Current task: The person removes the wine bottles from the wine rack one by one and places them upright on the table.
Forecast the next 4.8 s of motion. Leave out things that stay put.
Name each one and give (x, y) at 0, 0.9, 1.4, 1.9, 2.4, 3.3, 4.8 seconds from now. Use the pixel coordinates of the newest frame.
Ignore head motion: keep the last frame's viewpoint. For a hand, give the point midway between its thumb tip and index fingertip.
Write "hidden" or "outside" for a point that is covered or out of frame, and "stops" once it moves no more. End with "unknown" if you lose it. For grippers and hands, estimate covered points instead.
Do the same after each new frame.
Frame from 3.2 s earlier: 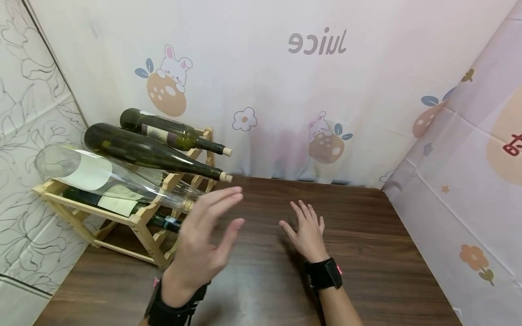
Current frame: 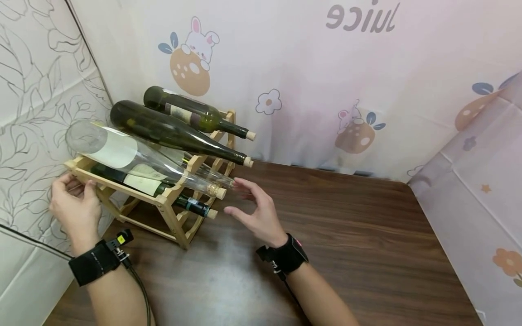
tall clear glass bottle with white label: (137, 157) (137, 157) (137, 157) (138, 157) (147, 158) (159, 157) (264, 124)
right hand: (238, 196) (204, 186) (202, 187) (202, 184) (215, 181) (238, 184) (349, 182)

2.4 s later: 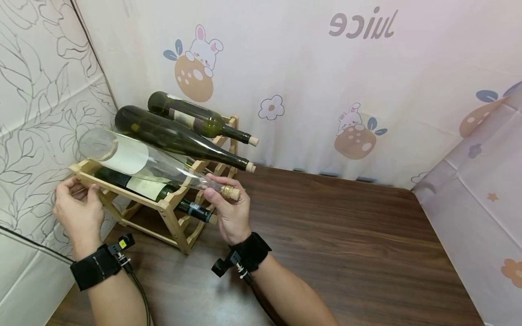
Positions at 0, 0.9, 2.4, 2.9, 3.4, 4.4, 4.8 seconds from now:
tall clear glass bottle with white label: (150, 162) (162, 161) (266, 129) (294, 136) (316, 144) (353, 152) (367, 164)
right hand: (218, 186) (240, 189) (351, 188) (366, 193) (373, 198) (394, 183) (405, 172)

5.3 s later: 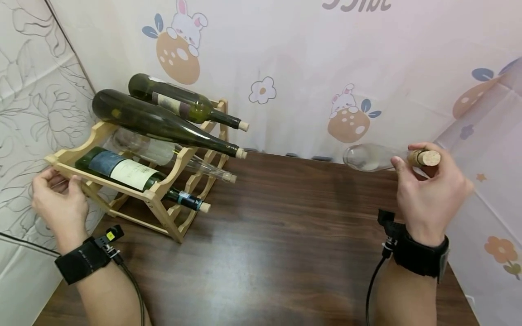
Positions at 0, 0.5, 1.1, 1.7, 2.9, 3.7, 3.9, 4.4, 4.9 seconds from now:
tall clear glass bottle with white label: (378, 158) (399, 157) (397, 159) (399, 162) (404, 159) (408, 159) stops
right hand: (414, 149) (432, 138) (432, 131) (434, 135) (444, 127) (447, 127) (446, 126) (449, 122) (466, 123)

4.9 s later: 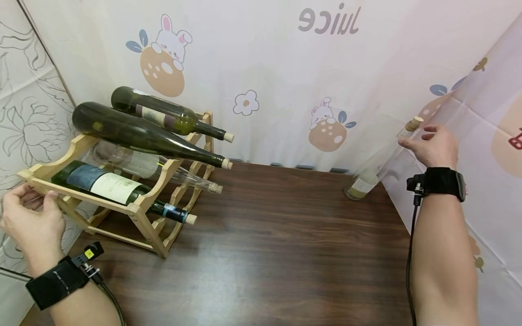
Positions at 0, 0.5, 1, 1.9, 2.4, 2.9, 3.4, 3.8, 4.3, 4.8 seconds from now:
right hand: (427, 131) (425, 133) (408, 146) (369, 163) (347, 165) (322, 168) (297, 167) (277, 170) (263, 172) (251, 171)

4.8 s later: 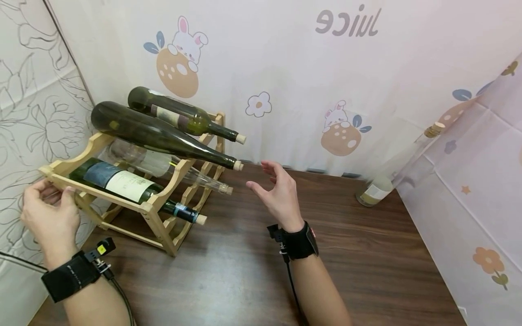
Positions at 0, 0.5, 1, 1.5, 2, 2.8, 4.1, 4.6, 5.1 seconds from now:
tall unlabeled dark green bottle: (157, 135) (157, 135) (157, 135) (157, 135) (157, 135) (158, 136) (161, 136) (170, 137) (181, 139)
right hand: (262, 173) (252, 170) (242, 166) (235, 162) (231, 159) (225, 155) (228, 154) (241, 157) (255, 159)

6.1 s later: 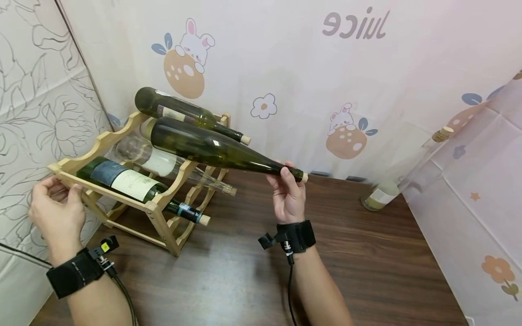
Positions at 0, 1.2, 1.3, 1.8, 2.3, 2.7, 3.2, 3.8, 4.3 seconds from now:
tall unlabeled dark green bottle: (219, 149) (259, 157) (264, 158) (297, 165) (325, 174) (335, 174) (341, 175) (349, 172) (352, 170)
right hand: (293, 165) (339, 169) (343, 170) (380, 172) (405, 169) (405, 161) (401, 155) (398, 148) (391, 143)

